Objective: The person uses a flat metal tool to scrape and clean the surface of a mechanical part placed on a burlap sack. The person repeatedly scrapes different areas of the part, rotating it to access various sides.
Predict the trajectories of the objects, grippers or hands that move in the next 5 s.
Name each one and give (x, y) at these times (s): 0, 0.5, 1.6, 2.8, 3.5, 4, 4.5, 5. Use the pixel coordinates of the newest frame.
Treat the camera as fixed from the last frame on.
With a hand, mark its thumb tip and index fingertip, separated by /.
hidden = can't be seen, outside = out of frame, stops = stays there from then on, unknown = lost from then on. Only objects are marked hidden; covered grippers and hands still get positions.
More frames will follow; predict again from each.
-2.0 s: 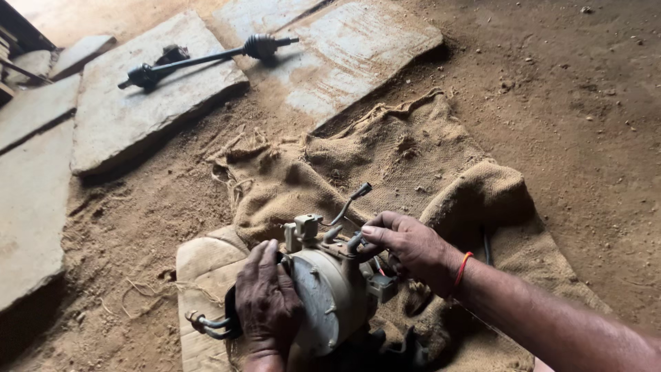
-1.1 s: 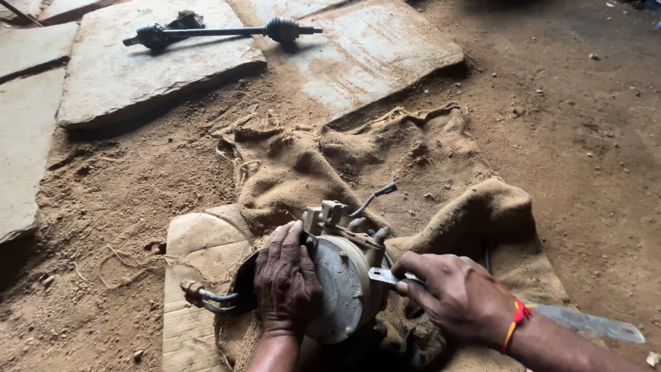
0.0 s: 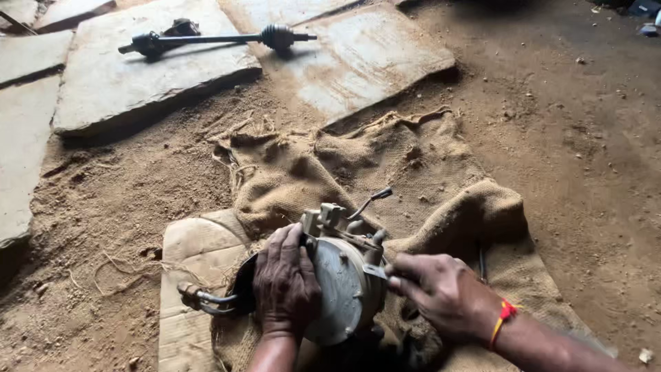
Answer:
long flat metal blade: (491, 312) (499, 297) (518, 293) (490, 294) (506, 279) (429, 175) (440, 183) (456, 189)
right hand: (385, 266)/(381, 256) (396, 263)/(400, 254) (405, 256)/(412, 268) (390, 247)/(370, 237) (413, 237)/(381, 214) (371, 218)/(355, 222) (364, 219)/(358, 228) (380, 226)/(364, 231)

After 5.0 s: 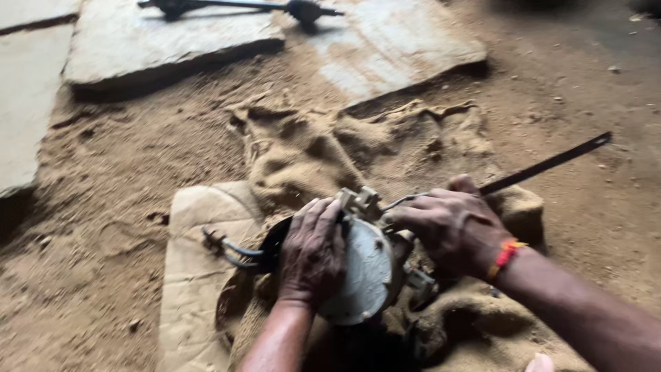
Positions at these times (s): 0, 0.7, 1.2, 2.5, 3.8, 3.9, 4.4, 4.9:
long flat metal blade: (494, 186) (478, 182) (495, 194) (531, 243) (524, 292) (536, 310) (521, 285) (539, 307)
right hand: (411, 217)/(392, 221) (403, 214)/(390, 216) (426, 226)/(401, 223) (431, 234)/(403, 227) (415, 266)/(399, 239) (424, 264)/(399, 249) (412, 262)/(402, 250) (411, 258)/(394, 246)

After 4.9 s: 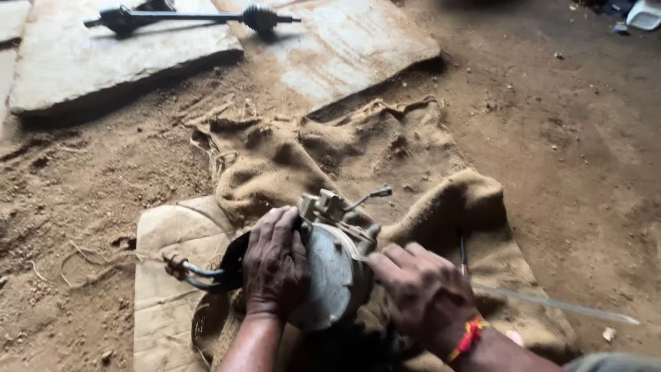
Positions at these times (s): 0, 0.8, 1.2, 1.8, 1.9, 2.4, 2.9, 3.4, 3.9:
round metal mechanical part with bracket and pipes: (322, 271) (324, 269) (325, 267) (337, 263) (342, 263) (347, 263) (341, 254) (338, 245) (338, 265)
dark cleaning rag: hidden hidden hidden hidden (356, 370) (435, 245) (362, 272) (363, 247) (375, 202)
left hand: (294, 231)/(292, 205) (297, 229)/(295, 205) (305, 226)/(302, 203) (332, 228)/(333, 202) (338, 229)/(340, 203) (276, 199)/(268, 182) (306, 213)/(302, 189) (303, 211)/(300, 192) (308, 224)/(308, 201)
right hand: (379, 257)/(363, 246) (397, 232)/(385, 220) (442, 241)/(447, 215) outside/(351, 357) outside/(353, 366) (446, 235)/(430, 221) (375, 306)/(353, 275) (352, 268)/(339, 241) (366, 201)/(365, 194)

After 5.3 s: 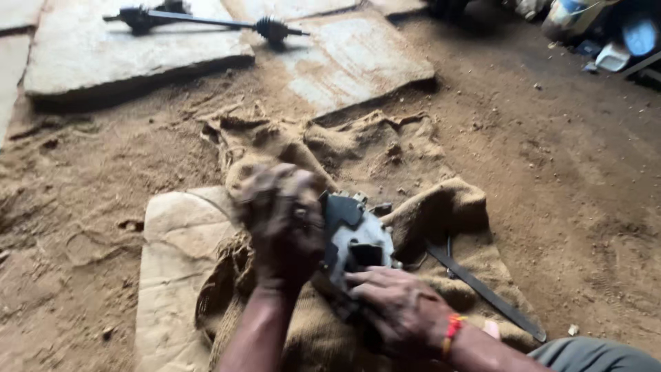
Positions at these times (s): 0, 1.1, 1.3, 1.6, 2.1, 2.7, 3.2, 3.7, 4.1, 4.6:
round metal mechanical part with bracket and pipes: (353, 244) (348, 241) (352, 243) (349, 239) (349, 239) (359, 239) (349, 238) (369, 234) (374, 243) (346, 248)
dark cleaning rag: (362, 279) (357, 269) (377, 271) (393, 200) (389, 245) (343, 281) (381, 187) (446, 243) (409, 266) (402, 271)
left hand: (306, 196)/(302, 175) (311, 198)/(307, 206) (315, 199)/(318, 214) (314, 195)/(317, 196) (311, 196)/(316, 207) (321, 197)/(322, 198) (311, 194)/(312, 198) (318, 208)/(315, 219) (400, 203)/(364, 185) (300, 214)/(282, 225)
right hand: (372, 311)/(356, 296) (359, 311)/(337, 284) (386, 329)/(374, 300) (409, 213)/(390, 194) (384, 284)/(371, 275) (346, 303)/(334, 280) (392, 199)/(377, 184) (445, 231)/(442, 221) (396, 268)/(398, 260) (391, 271)/(393, 250)

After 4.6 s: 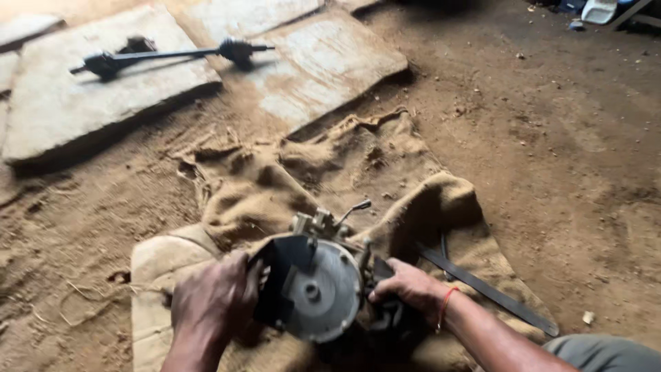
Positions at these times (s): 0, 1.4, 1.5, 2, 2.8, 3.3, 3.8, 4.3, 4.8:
round metal mechanical part with bracket and pipes: (315, 284) (315, 255) (313, 253) (314, 250) (314, 254) (313, 258) (314, 253) stops
long flat metal blade: (487, 290) hidden hidden hidden (441, 296) (424, 280) (398, 248) (391, 260) (398, 277)
dark cleaning rag: (386, 289) (395, 257) (388, 257) hidden hidden hidden hidden hidden hidden
left hand: (259, 260)/(245, 273) (256, 268)/(256, 261) (255, 267)/(254, 261) (255, 266)/(253, 252) (251, 261)/(253, 244) (255, 258)/(259, 247) (256, 257)/(256, 237) stops
right hand: (373, 293)/(376, 267) (381, 243)/(387, 234) (371, 259)/(377, 249) (422, 255)/(430, 230) (374, 273)/(369, 239) (330, 261)/(330, 255) (317, 253)/(319, 252) (304, 257)/(301, 249) (299, 266)/(294, 257)

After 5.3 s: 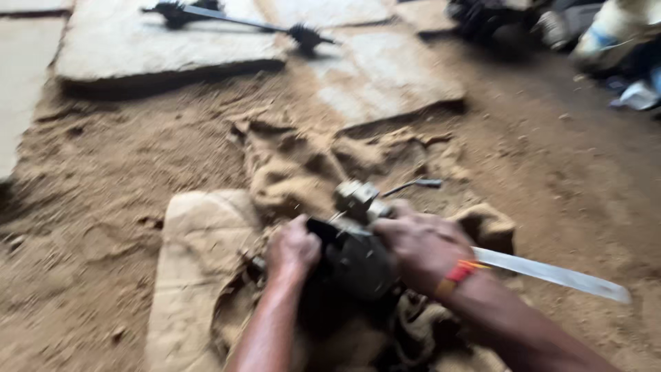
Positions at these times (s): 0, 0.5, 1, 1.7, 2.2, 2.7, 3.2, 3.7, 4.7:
long flat metal blade: (491, 258) (486, 251) (498, 281) (492, 321) (490, 326) (456, 330) (455, 333) (456, 329) (464, 322)
right hand: (382, 236)/(378, 239) (397, 240)/(389, 241) (406, 246)/(406, 256) (400, 268)/(395, 257) (406, 277)/(399, 253) (396, 272)/(387, 244) (395, 276)/(388, 249) (390, 275)/(385, 248) (396, 275)/(388, 249)

